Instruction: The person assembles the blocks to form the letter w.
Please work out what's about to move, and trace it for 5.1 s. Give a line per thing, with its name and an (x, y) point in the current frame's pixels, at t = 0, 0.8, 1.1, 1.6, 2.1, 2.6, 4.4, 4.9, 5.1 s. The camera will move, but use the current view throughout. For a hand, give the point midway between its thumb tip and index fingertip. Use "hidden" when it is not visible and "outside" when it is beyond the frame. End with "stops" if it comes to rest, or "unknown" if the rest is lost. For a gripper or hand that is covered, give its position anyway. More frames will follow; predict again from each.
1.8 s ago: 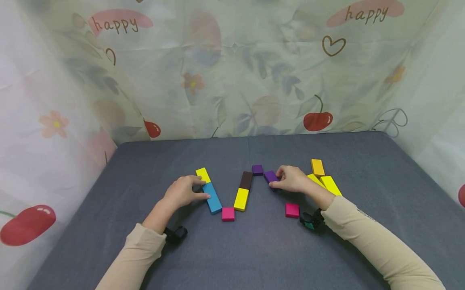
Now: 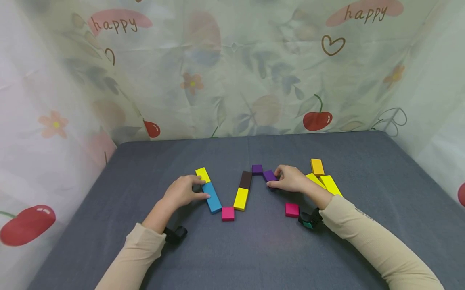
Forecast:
medium yellow block: (315, 180) (315, 180) (315, 180) (315, 180) (315, 180) (315, 184) (293, 188) (285, 192) (282, 192)
right hand: (271, 179) (270, 180) (273, 178) (290, 173) (306, 179) (308, 184) (288, 187) (279, 190) (277, 192)

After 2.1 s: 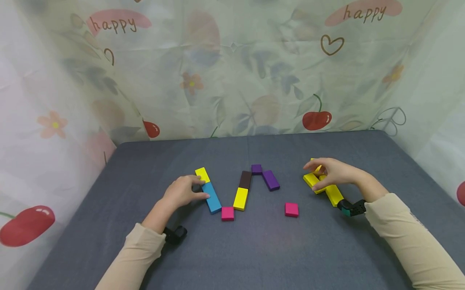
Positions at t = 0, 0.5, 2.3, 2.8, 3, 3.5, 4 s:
medium yellow block: (314, 183) (314, 184) (292, 188) (284, 192) (281, 192) stops
right hand: (305, 179) (308, 183) (288, 187) (279, 190) (276, 191) stops

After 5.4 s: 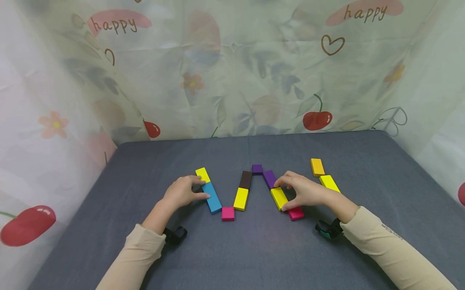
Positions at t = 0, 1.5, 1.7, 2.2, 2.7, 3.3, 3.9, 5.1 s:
right hand: (276, 196) (271, 198) (274, 195) (292, 203) (295, 209) (298, 211) (301, 210) unknown

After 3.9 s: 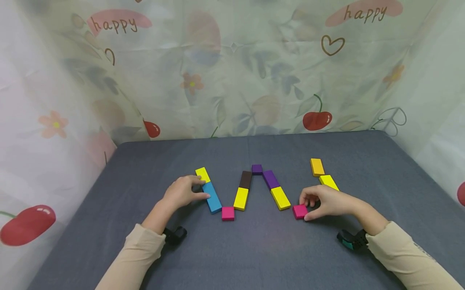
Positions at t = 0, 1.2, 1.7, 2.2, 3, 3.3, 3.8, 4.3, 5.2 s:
long yellow block: (329, 183) (329, 183) (329, 183) (329, 183) (332, 189) (332, 190) (332, 190) (328, 189) (314, 187)

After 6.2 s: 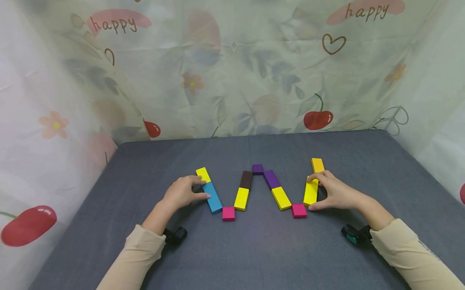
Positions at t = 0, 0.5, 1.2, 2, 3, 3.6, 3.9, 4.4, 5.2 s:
right hand: (305, 193) (306, 194) (306, 194) (306, 194) (306, 193) (315, 178) (319, 170) (316, 166) (315, 166)

